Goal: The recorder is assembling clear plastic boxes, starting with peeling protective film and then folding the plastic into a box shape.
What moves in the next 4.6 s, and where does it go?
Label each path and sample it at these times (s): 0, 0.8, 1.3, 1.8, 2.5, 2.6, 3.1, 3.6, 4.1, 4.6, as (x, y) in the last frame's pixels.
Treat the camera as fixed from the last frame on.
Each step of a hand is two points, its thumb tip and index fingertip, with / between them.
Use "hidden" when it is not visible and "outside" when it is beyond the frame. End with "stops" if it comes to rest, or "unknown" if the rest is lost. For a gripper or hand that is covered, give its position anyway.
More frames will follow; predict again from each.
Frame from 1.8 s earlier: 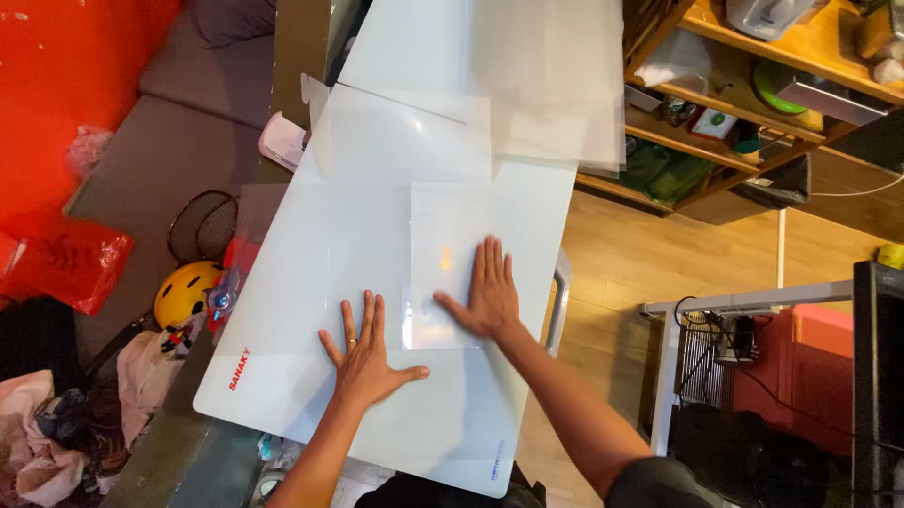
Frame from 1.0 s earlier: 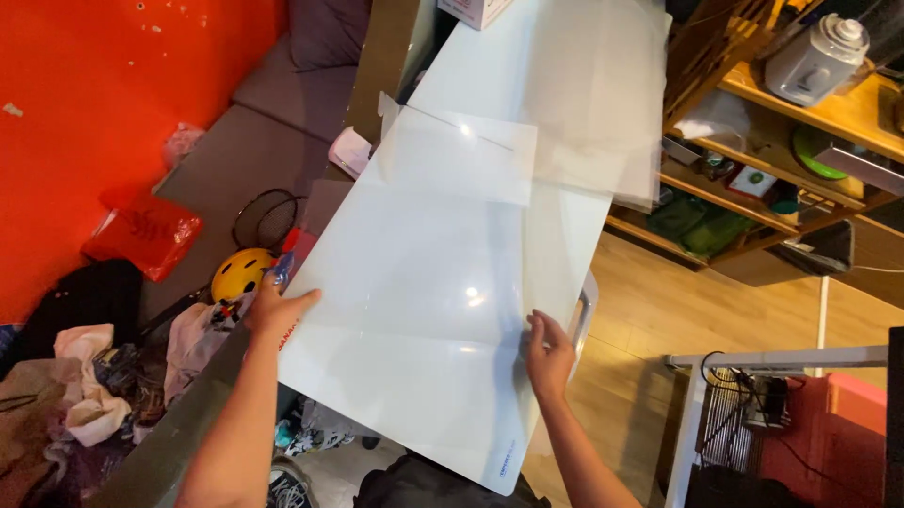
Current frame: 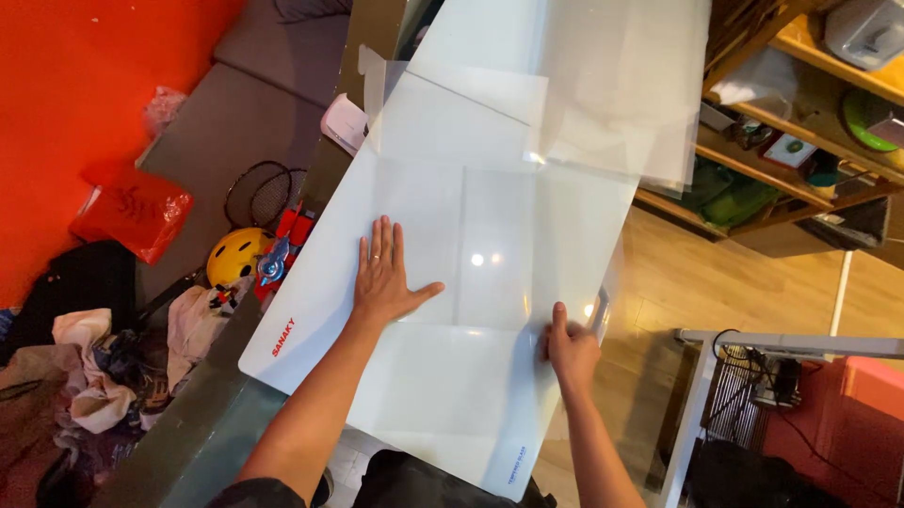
clear creased plastic box sheet: (455, 251) (455, 234) (466, 265) (482, 257) (479, 251) (486, 251) (474, 251) (464, 253) (468, 252) (479, 251)
left hand: (441, 288)/(392, 223) (431, 284)/(406, 229) (448, 254)/(385, 215) (361, 380)/(308, 372) (404, 389)/(369, 382) (401, 394)/(378, 376) (432, 420)/(414, 393) (440, 441)/(413, 359) (362, 402)/(353, 385) (444, 373)/(417, 364)
right hand: (559, 303)/(546, 331) (357, 222)/(375, 180) (531, 358)/(545, 346) (540, 395)/(571, 388) (566, 370)/(573, 363) (561, 371)/(571, 358) (554, 388)/(552, 367) (548, 413)/(553, 368) (563, 367)/(557, 362) (572, 349)/(567, 346)

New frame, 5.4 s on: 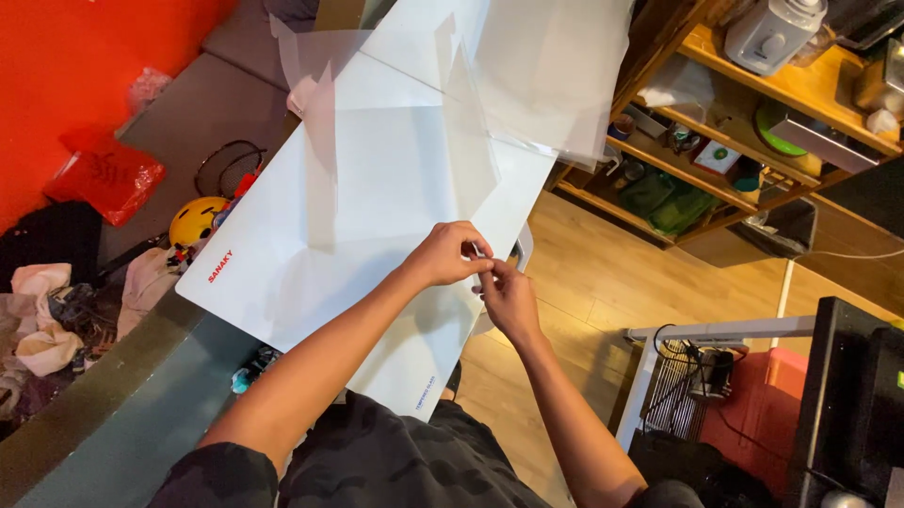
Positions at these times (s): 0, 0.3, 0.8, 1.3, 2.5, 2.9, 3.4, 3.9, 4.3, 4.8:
clear creased plastic box sheet: (388, 190) (380, 193) (377, 198) (380, 193) (371, 207) (377, 214) (376, 214) (376, 211) (376, 216) (379, 207)
thin clear protective film: hidden hidden hidden hidden (466, 246) (463, 225) (470, 211) (471, 209) stops
left hand: (489, 266)/(487, 256) (472, 265)/(472, 252) (469, 221)/(460, 226) (474, 233)/(464, 232) (460, 239)/(450, 240) (453, 244)/(445, 244) (452, 245)/(461, 234) (454, 247)/(464, 236) (458, 249)/(469, 230) (460, 254)/(475, 216)
right hand: (481, 265)/(477, 262) (502, 237)/(506, 231) (475, 204)/(470, 210) (481, 213)/(474, 215) (476, 230)/(486, 237) (468, 230)/(482, 236) (464, 233)/(486, 226) (471, 229)/(484, 219) (472, 231)/(492, 217) (476, 226)/(491, 221)

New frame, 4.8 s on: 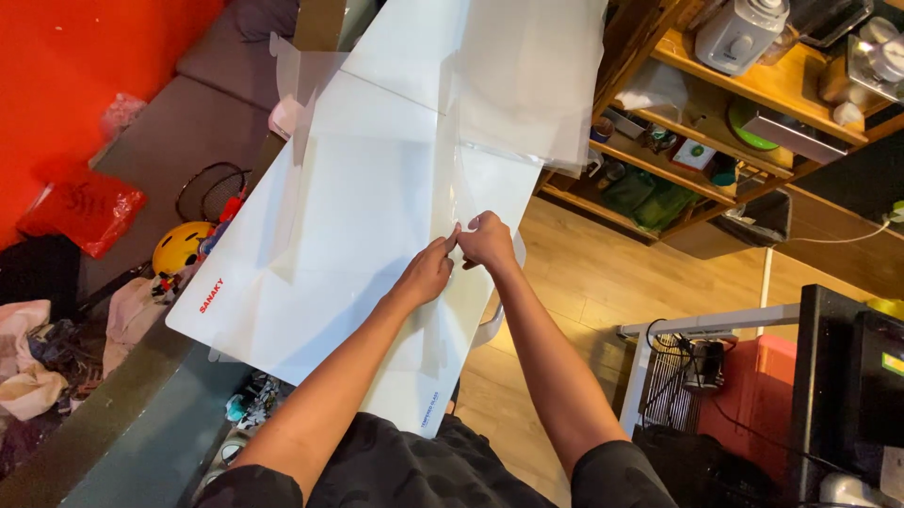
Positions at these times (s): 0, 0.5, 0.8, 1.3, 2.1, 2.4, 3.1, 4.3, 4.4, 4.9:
clear creased plastic box sheet: (360, 219) (355, 225) (358, 224) (343, 228) (324, 242) (322, 250) (322, 244) (327, 237) stops
thin clear protective film: (458, 212) (457, 227) (449, 207) (425, 212) (414, 214) (412, 205) (422, 208) (427, 190) stops
left hand: (445, 261)/(458, 222) (437, 247)/(449, 193) (423, 243)/(447, 231) (389, 242)/(397, 227) (397, 238)/(382, 233) (404, 218)/(363, 212) (416, 202)/(412, 202) (409, 202)/(435, 189) (409, 206)/(437, 189) (422, 202)/(408, 170)
right hand: (459, 233)/(474, 227) (465, 235)/(476, 235) (456, 217)/(465, 227) (455, 220)/(456, 225) (430, 193)/(451, 189) (413, 180)/(428, 177) (414, 188)/(436, 205) (431, 193)/(448, 189) (431, 194)/(448, 190) (439, 205)/(450, 195)

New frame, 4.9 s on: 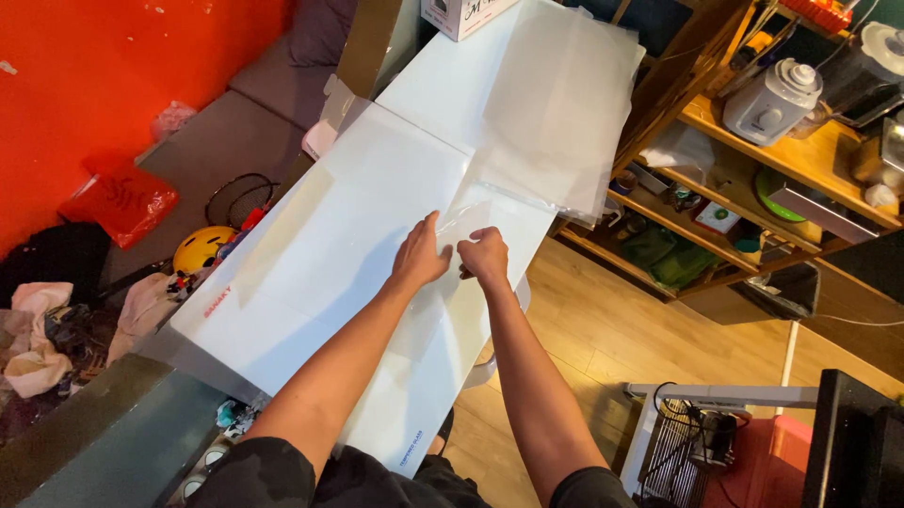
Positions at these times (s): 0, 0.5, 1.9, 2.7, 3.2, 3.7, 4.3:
clear creased plastic box sheet: (353, 265) (350, 266) (348, 263) (332, 267) (344, 274) (346, 274) (360, 259)
thin clear protective film: (456, 233) (450, 248) (413, 280) (390, 280) (403, 284) (411, 281) (407, 290)
left hand: (448, 241)/(438, 210) (444, 246)/(444, 247) (408, 231)/(412, 236) (374, 252)/(377, 259) (386, 266)/(385, 270) (400, 286)/(417, 258) (410, 259)/(410, 238)
right hand: (465, 246)/(476, 236) (461, 252)/(467, 257) (435, 269)/(431, 243) (476, 197)/(475, 192) (498, 211)/(499, 214) (492, 224)/(500, 219) (519, 189)/(521, 205)

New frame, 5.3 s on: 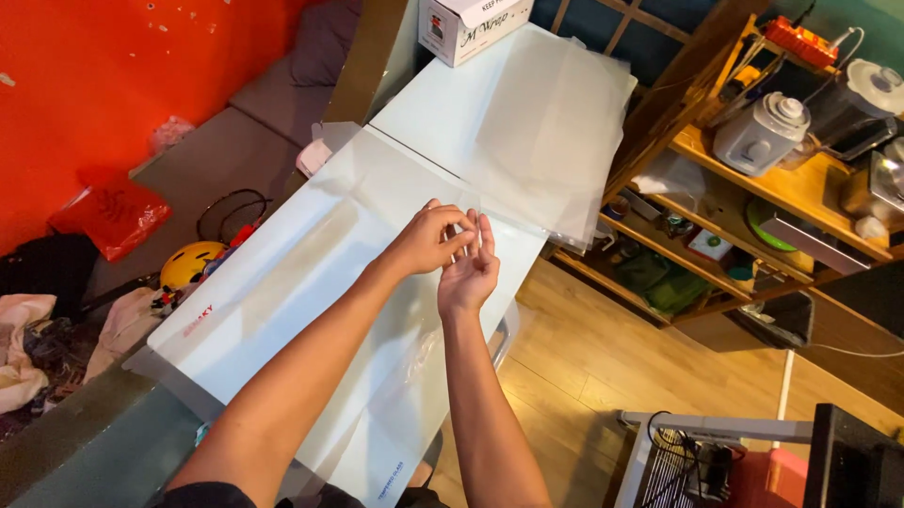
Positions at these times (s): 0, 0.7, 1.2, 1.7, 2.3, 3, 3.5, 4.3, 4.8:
clear creased plastic box sheet: (353, 303) (366, 293) (360, 299) (361, 296) (357, 301) (391, 326) (389, 336) (396, 323) (383, 342)
thin clear protective film: (424, 346) (420, 346) (416, 350) (425, 352) (441, 319) (444, 329) (440, 344) (390, 295) (377, 313)
left hand: (469, 239)/(466, 239) (469, 244)/(464, 245) (448, 214)/(440, 217) (456, 246)/(449, 245) (428, 222)/(431, 229) (461, 266)/(455, 261) (449, 309)/(439, 290) (393, 251)/(377, 208) (413, 298)/(379, 242)
right hand: (487, 247)/(486, 216) (480, 243)/(484, 239) (483, 249)/(480, 246) (472, 256)/(506, 239) (458, 230)/(445, 217) (491, 208)/(469, 202) (459, 197)/(460, 185) (472, 215)/(471, 204) (424, 262)/(414, 258)

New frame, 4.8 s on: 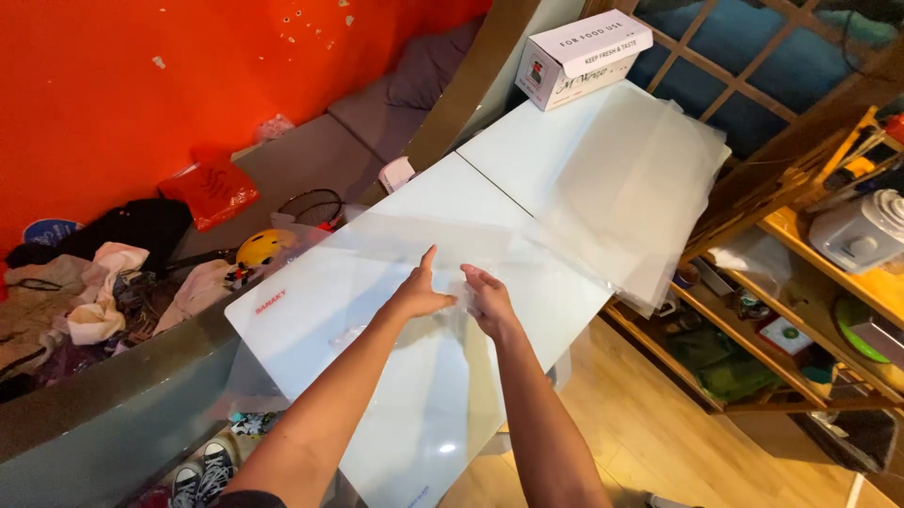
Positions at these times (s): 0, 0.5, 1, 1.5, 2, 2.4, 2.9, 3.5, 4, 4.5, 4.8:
clear creased plastic box sheet: (417, 339) (431, 347) (438, 351) (448, 355) (459, 345) (480, 345) (482, 363) (506, 365) (516, 369) (516, 364) (514, 355)
thin clear protective film: (417, 310) (426, 308) (434, 308) (420, 320) (412, 325) (396, 338) (345, 343) (394, 376) (400, 369) (391, 368) (401, 368)
left hand: (454, 303)/(432, 245) (447, 287)/(456, 270) (441, 281)/(448, 252) (431, 280)/(433, 253) (395, 269)/(413, 272) (387, 289)/(394, 301) (325, 291)/(347, 292) (402, 318)/(385, 299) (398, 325)/(389, 302) (385, 325)/(379, 303) (392, 332)/(390, 281)
right hand: (469, 271)/(461, 267) (478, 253)/(478, 272) (496, 256)/(494, 250) (473, 260)/(471, 250) (455, 255)/(461, 232) (444, 254)/(450, 235) (412, 268)/(439, 260) (429, 241)/(416, 233) (451, 245)/(450, 239) (449, 244)/(444, 250) (412, 308)/(411, 310)

